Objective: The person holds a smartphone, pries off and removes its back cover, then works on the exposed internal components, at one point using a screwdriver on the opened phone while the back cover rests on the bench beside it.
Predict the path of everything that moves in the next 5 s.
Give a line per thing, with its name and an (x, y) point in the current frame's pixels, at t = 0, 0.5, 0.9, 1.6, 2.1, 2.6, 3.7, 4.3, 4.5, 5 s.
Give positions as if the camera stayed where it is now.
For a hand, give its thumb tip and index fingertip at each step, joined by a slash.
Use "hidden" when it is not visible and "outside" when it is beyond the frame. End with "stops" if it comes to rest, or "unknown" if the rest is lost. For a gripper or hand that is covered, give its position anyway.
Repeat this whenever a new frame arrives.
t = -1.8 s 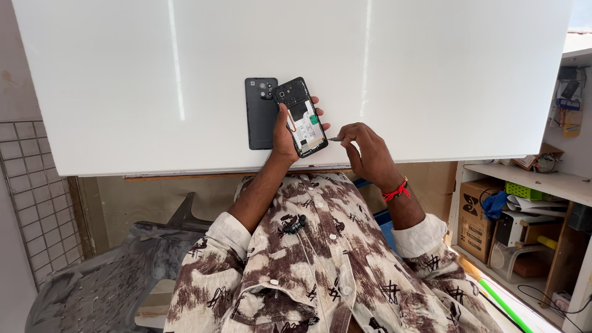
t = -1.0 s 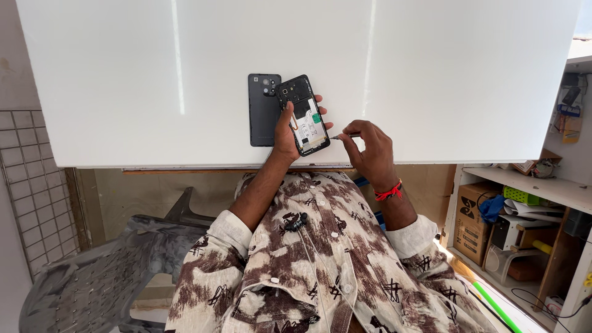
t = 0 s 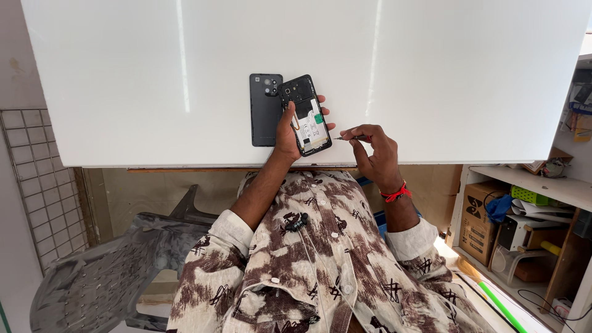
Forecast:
small red-capped screwdriver: (355, 138) (346, 145) (343, 143) (331, 148) (330, 144) (333, 145) (365, 134) (333, 136) (334, 138) (332, 132)
left hand: (288, 98)/(318, 90) (281, 95)/(321, 90) (277, 97)/(321, 93) stops
right hand: (355, 138)/(356, 131) (338, 148)/(339, 143) (329, 144)/(342, 142) (344, 154)/(345, 155) (333, 145)/(340, 143) (338, 143)/(342, 143) (358, 135)/(359, 125) (328, 138)/(329, 133) stops

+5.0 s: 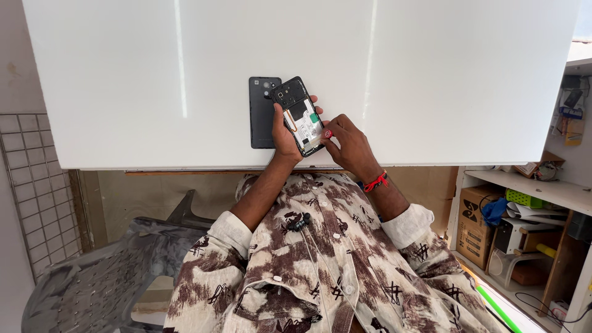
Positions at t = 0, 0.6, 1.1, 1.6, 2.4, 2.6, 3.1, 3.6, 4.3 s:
small red-capped screwdriver: (327, 134) (331, 135) (328, 137) (329, 139) (336, 145) (336, 147) (337, 148) (327, 151) (340, 140)
left hand: (272, 102)/(306, 89) (273, 97)/(314, 90) (278, 97)/(314, 89) (280, 96)/(315, 90) (278, 93)/(317, 88) (276, 93)/(314, 86) (277, 93)/(316, 89) (277, 92)/(313, 85) (277, 94)/(318, 90)
right hand: (323, 139)/(326, 133) (325, 137)/(328, 134) (326, 137)/(327, 130) (329, 140)/(328, 135) (329, 141)/(323, 138) (334, 144)/(324, 142) (323, 145)/(322, 136) (315, 146)/(314, 131) (333, 138)/(328, 129)

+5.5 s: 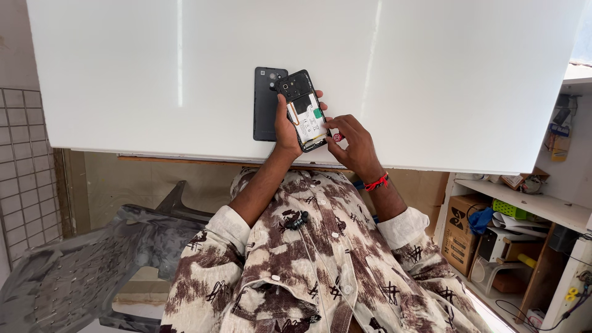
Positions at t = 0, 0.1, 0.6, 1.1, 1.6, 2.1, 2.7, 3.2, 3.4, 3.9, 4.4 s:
small red-capped screwdriver: (338, 137) (338, 140) (335, 144) (329, 135) (343, 130) (335, 138) (326, 145) (334, 134) (336, 133) (361, 116) (376, 156)
strip of translucent tape: (315, 138) (315, 138) (317, 138) (317, 140) (317, 138) (317, 140) (316, 142) (315, 143) (317, 143) (334, 112) (348, 154)
left hand: (276, 90)/(314, 83) (275, 91)/(315, 85) (283, 91)/(324, 90) (285, 89)/(321, 86) (282, 89)/(322, 87) (283, 91)/(322, 90) (285, 91)/(324, 91) (287, 90)/(324, 91) (290, 92)/(322, 90) (289, 91)/(321, 89) (285, 91)/(322, 91)
right hand: (329, 139)/(328, 129) (328, 140)/(327, 130) (330, 140)/(329, 131) (327, 137)/(331, 132) (335, 138)/(338, 133) (324, 141)/(326, 137) (321, 146)/(323, 141) (320, 143)/(322, 149) (322, 142)/(323, 147) (344, 113)/(341, 119) (353, 160)/(351, 159)

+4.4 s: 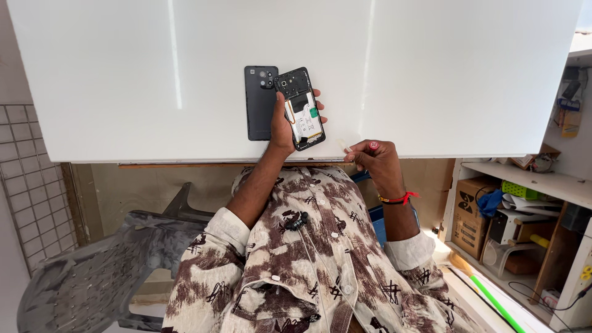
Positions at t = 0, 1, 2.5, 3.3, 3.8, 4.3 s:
small red-capped screwdriver: (373, 147) hidden (338, 138) (343, 135) (329, 137) (372, 139)
left hand: (276, 89)/(314, 86) (287, 86)/(325, 86) stops
right hand: (350, 152)/(348, 151) (350, 144)/(366, 144) (323, 139)/(333, 127) (333, 136)/(336, 129) (324, 138)/(330, 139) (359, 138)/(360, 142)

